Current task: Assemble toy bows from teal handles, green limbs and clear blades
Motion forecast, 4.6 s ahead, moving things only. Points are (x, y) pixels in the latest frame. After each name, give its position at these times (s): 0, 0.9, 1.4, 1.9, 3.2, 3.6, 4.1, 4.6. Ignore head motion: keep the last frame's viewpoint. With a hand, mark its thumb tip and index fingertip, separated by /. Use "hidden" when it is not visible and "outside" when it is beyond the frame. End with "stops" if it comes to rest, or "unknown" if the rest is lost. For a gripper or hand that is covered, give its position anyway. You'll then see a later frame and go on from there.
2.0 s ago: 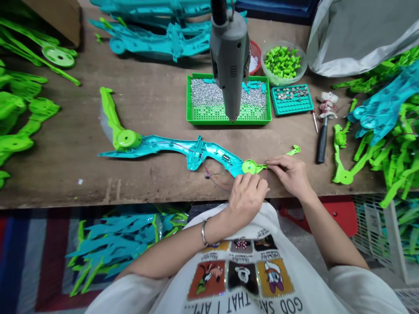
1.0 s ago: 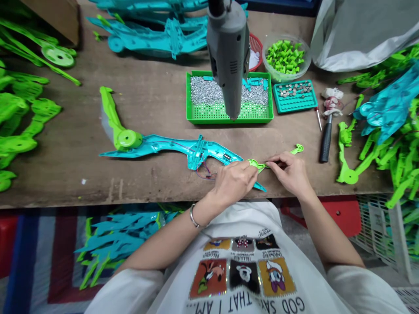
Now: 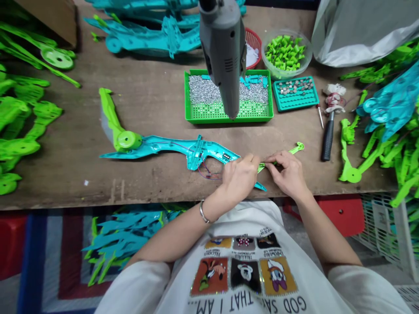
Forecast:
teal bow handle with green limb attached: (196, 151) (195, 151) (195, 151) (195, 151) (192, 147) (195, 146) (183, 148) (180, 148)
green limb half with wire channel: (274, 160) (271, 161) (272, 160) (272, 160) (272, 161) (272, 160) (263, 164) (263, 164)
left hand: (253, 164)/(254, 167) (240, 164)/(238, 167) (240, 159)/(240, 163) (236, 159)/(236, 165) (231, 156)/(232, 154) (231, 155)/(232, 153) (219, 154)/(224, 154) (220, 156)/(224, 153)
right hand: (269, 163)/(266, 164) (264, 165)/(254, 166) (263, 166)/(249, 163) (249, 169)/(243, 163) (248, 167)/(236, 163) (247, 168)/(235, 164) (349, 43)/(358, 38) outside

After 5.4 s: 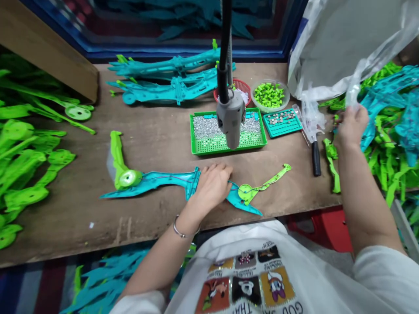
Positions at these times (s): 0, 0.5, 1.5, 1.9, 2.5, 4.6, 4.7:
teal bow handle with green limb attached: (191, 182) (193, 183) (194, 183) (193, 183) (195, 181) (202, 179) (202, 179)
clear plastic blade: (354, 87) (305, 167) (274, 187) (270, 189) (270, 188) stops
left hand: (227, 181)/(229, 178) (233, 186)/(244, 174) (256, 210)/(260, 188) (253, 202)/(260, 192) (252, 200)/(260, 191) (256, 208)/(256, 193) (272, 210)/(262, 183)
right hand: (346, 108)/(348, 103) (304, 173)/(298, 168) (261, 194)/(265, 192) (285, 168)/(288, 175) (313, 162)/(316, 163) unknown

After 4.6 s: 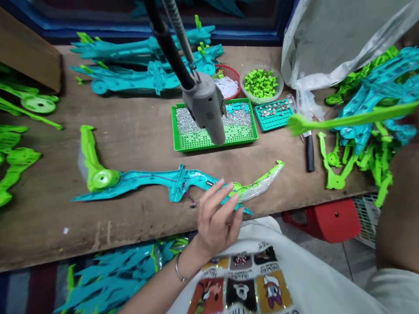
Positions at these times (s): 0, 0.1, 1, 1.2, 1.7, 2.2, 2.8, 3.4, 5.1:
teal bow handle with green limb attached: (177, 182) (177, 182) (179, 181) (178, 182) (177, 183) (177, 184) (167, 182) (166, 182) (152, 173)
clear plastic blade: (261, 188) (261, 187) (263, 187) (263, 187) (264, 188) (263, 190) (258, 194) (259, 186) (229, 184)
green limb cover half: hidden hidden (260, 181) (261, 181) (260, 183) (262, 182) (258, 186) (255, 179) (225, 180)
left hand: (243, 211)/(240, 197) (260, 212)/(246, 186) (249, 196)/(245, 179) (249, 196)/(252, 182) (251, 201)/(252, 183) (252, 203)/(253, 183) (236, 201)/(237, 191) (233, 191)/(238, 187) (215, 177)/(220, 179)

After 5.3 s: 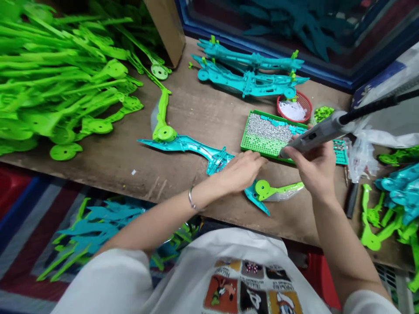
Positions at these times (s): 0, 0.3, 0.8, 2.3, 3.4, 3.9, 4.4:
gray hanging electric screwdriver: (319, 135) (345, 121) (332, 135) (355, 168) (345, 139) (360, 184) (349, 174)
left hand: (263, 168)/(267, 166) (270, 201)/(269, 180) (267, 195)/(267, 177) stops
right hand: (285, 151)/(305, 132) (311, 134)/(312, 123) (301, 130)/(301, 131) (301, 163)/(303, 156) (311, 134)/(314, 131) (311, 177)/(317, 172) (305, 174)/(306, 166)

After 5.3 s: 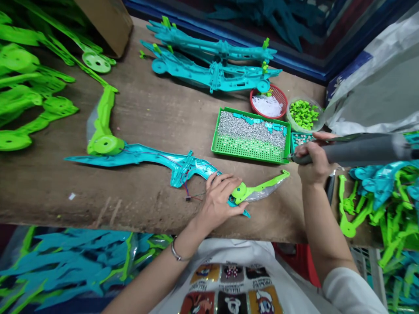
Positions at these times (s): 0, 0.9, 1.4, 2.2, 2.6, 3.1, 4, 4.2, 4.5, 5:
teal bow handle with green limb attached: (183, 167) (184, 168) (182, 170) (184, 169) (183, 168) (185, 168) (227, 198) (232, 205) (234, 203) (235, 202)
clear plastic blade: (264, 192) (265, 192) (268, 191) (272, 189) (272, 189) (274, 191) (297, 211) (309, 201) (307, 207) (306, 207)
green limb cover half: (261, 187) (261, 187) (269, 185) (268, 184) (267, 185) (270, 185) (294, 205) (303, 201) stops
gray hanging electric screwdriver: (357, 150) (362, 170) (360, 219) (383, 185) (360, 176) (337, 173) (310, 171) stops
left hand: (244, 201)/(243, 183) (244, 200)/(244, 183) (270, 190)/(266, 190) (264, 199)/(265, 185) (263, 198)/(263, 185) (266, 201)/(266, 186) (212, 209)/(221, 200) (221, 209)/(231, 200) (241, 203)/(247, 199) (238, 203)/(241, 201)
right hand: (310, 142)/(310, 147) (319, 161)/(324, 160) (304, 189)/(311, 179) (327, 164)/(326, 164) (312, 163)/(317, 161) (300, 166)/(305, 153) (296, 183)/(323, 167) (287, 222)/(292, 215) (240, 240)/(240, 225) (244, 232)/(239, 225)

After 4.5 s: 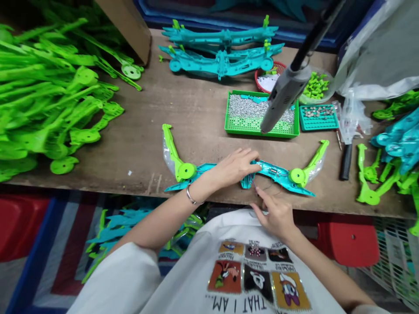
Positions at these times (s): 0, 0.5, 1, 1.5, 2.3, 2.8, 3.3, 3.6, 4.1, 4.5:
left hand: (255, 171)/(260, 169) (252, 171)/(255, 171) (249, 175)/(251, 172) (246, 171)/(249, 170) (249, 178)/(253, 179) (251, 176)/(253, 177) (255, 182)/(257, 182) (259, 185)/(261, 186) (253, 168)/(259, 167) (256, 175)/(258, 171)
right hand: (257, 204)/(256, 191) (260, 196)/(254, 188) (266, 182)/(264, 172) (268, 179)/(263, 166) (259, 184)/(254, 164) (256, 180)/(259, 162) (260, 169)/(262, 165) (260, 176)/(260, 163) (269, 175)/(264, 169) (263, 162)/(261, 163)

